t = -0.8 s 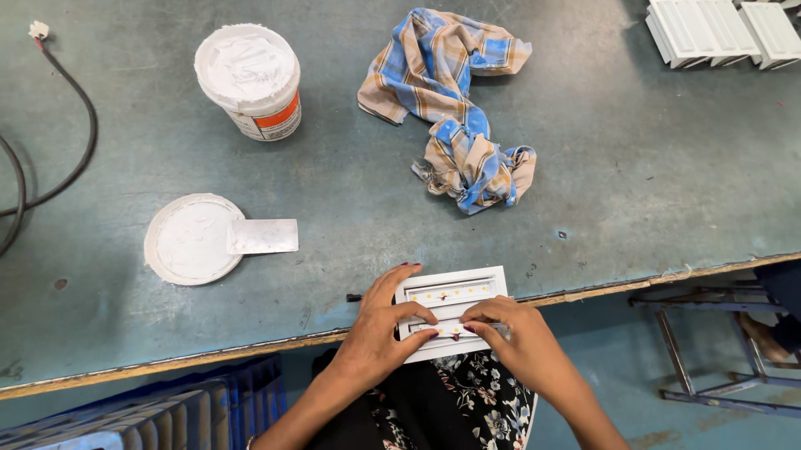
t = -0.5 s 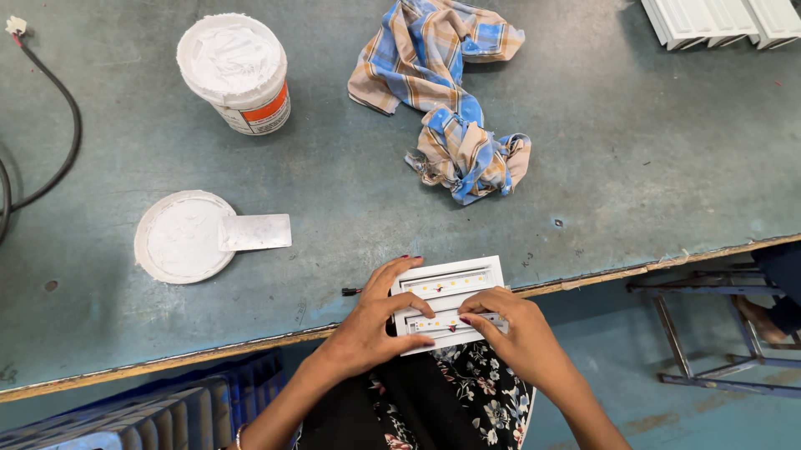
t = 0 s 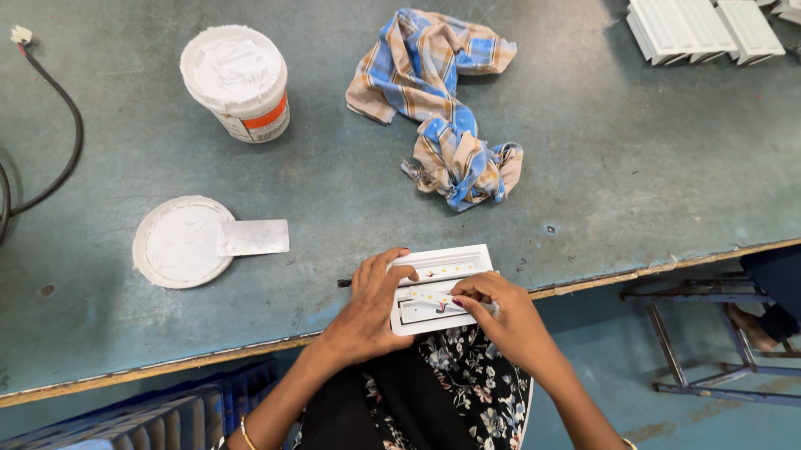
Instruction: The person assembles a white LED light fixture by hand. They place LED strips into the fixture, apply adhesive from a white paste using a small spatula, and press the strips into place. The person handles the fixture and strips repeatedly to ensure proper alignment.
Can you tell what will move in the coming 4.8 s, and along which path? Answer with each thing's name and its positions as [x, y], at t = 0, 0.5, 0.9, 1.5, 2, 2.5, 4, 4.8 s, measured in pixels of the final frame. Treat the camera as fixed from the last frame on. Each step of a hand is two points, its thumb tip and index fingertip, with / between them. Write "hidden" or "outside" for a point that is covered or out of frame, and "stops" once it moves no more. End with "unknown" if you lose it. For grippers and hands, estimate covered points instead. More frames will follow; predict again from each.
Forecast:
white LED light fixture: [442, 289] [438, 278] [439, 280] [436, 278] [434, 288] [441, 274] [430, 277] [416, 275]
flat metal spatula: [253, 238] [253, 238] [253, 238] [253, 238] [259, 231] [253, 253] [276, 152] [252, 216]
left hand: [411, 332]/[413, 275] [415, 326]/[411, 277] [415, 321]/[413, 293] [418, 311]/[417, 292] [420, 308]/[418, 289] [423, 307]/[422, 268] [423, 307]/[422, 293] [426, 307]/[427, 293]
right hand: [457, 302]/[458, 294] [456, 304]/[455, 295] [457, 306]/[456, 303] [421, 254]/[418, 239] [263, 250]/[258, 210] [282, 254]/[275, 247] [286, 150]/[276, 133] [247, 203]/[235, 198]

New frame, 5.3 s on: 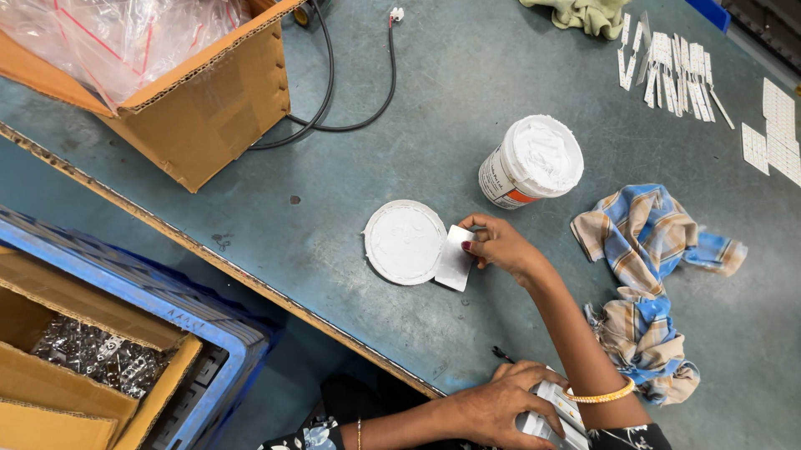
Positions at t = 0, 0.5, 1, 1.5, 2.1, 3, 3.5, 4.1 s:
white LED light fixture: [559, 419] [563, 420] [575, 428] [556, 429] [549, 431] [572, 442] [566, 436] [570, 435]
flat metal spatula: [456, 257] [464, 262] [509, 239] [416, 229] [419, 245] [411, 237] [405, 253] [496, 279]
left hand: outside/[559, 445] outside/[559, 443] outside/[559, 442] outside/[570, 426] outside/[573, 418] outside/[573, 411] outside/[575, 400] outside/[556, 435]
right hand: [458, 243]/[449, 234] [463, 246]/[459, 238] [530, 235]/[523, 225] [443, 236]/[421, 220] [449, 252]/[418, 239] [420, 237]/[408, 224] [422, 256]/[397, 250] [501, 277]/[491, 269]

